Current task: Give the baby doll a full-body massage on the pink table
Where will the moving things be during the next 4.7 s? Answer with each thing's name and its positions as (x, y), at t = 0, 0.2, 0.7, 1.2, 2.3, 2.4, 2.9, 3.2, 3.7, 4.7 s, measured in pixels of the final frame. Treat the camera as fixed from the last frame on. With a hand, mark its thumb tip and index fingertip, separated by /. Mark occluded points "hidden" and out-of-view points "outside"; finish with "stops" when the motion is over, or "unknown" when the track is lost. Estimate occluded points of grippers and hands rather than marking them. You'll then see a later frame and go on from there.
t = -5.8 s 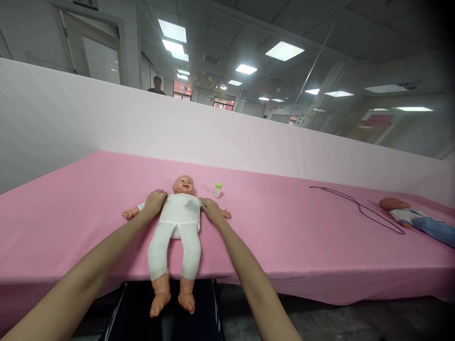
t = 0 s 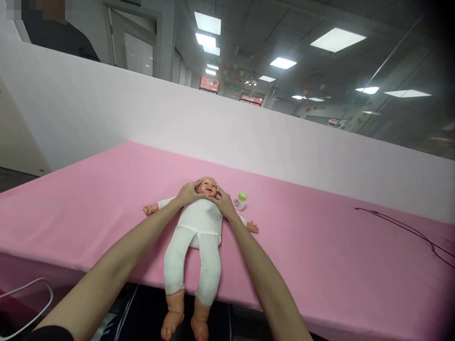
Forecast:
right hand: (209, 194)/(211, 185) (213, 194)/(212, 185) (208, 196)/(209, 186) (207, 196)/(211, 185) (245, 218)/(244, 222) (246, 221)/(250, 222) (246, 211)/(246, 212) (211, 224)/(207, 222) (247, 210)/(248, 213) (250, 207)/(250, 211)

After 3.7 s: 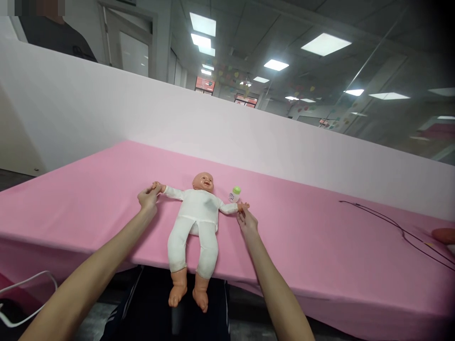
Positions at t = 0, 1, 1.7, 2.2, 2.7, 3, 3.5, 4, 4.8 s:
left hand: (163, 185)/(160, 186) (163, 183)/(159, 184) (194, 211)/(197, 213) (162, 185)/(158, 184) (194, 210)/(197, 214) (166, 185)/(163, 186) (196, 211)/(199, 215) (162, 187)/(159, 188) (162, 186)/(159, 185)
right hand: (242, 202)/(242, 205) (244, 200)/(244, 203) (208, 218)/(203, 216) (242, 200)/(242, 202) (209, 218)/(204, 216) (239, 201)/(239, 202) (205, 218)/(201, 220) (240, 202)/(239, 204) (238, 200)/(238, 201)

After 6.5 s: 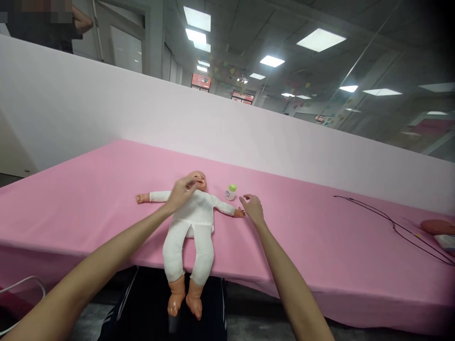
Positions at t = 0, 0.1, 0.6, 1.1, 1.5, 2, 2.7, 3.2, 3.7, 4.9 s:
left hand: (198, 183)/(200, 180) (217, 177)/(225, 184) unknown
right hand: (242, 197)/(243, 197) (238, 192)/(237, 189) (230, 191)/(228, 183) (209, 188)/(215, 174) (209, 185)/(214, 172) (213, 209)/(218, 202) (208, 203)/(210, 198) (238, 208)/(244, 214) (228, 194)/(228, 194) (217, 205)/(215, 201)

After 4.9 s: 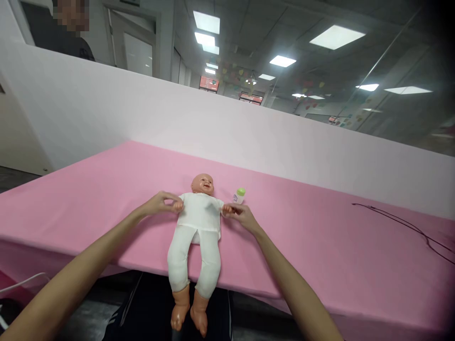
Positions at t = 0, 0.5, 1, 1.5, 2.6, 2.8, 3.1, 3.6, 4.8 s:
left hand: (180, 209)/(183, 205) (191, 182)/(184, 186) (172, 224)/(179, 221) (191, 180)/(186, 185) (190, 179)/(186, 185) (189, 183)/(183, 187) (179, 195)/(178, 192) (185, 192)/(185, 187) (163, 192)/(159, 182)
right hand: (224, 210)/(222, 206) (219, 187)/(219, 192) (225, 234)/(221, 229) (218, 186)/(218, 190) (219, 187)/(218, 191) (218, 189)/(217, 195) (223, 209)/(220, 204) (223, 197)/(221, 192) (247, 205)/(248, 209)

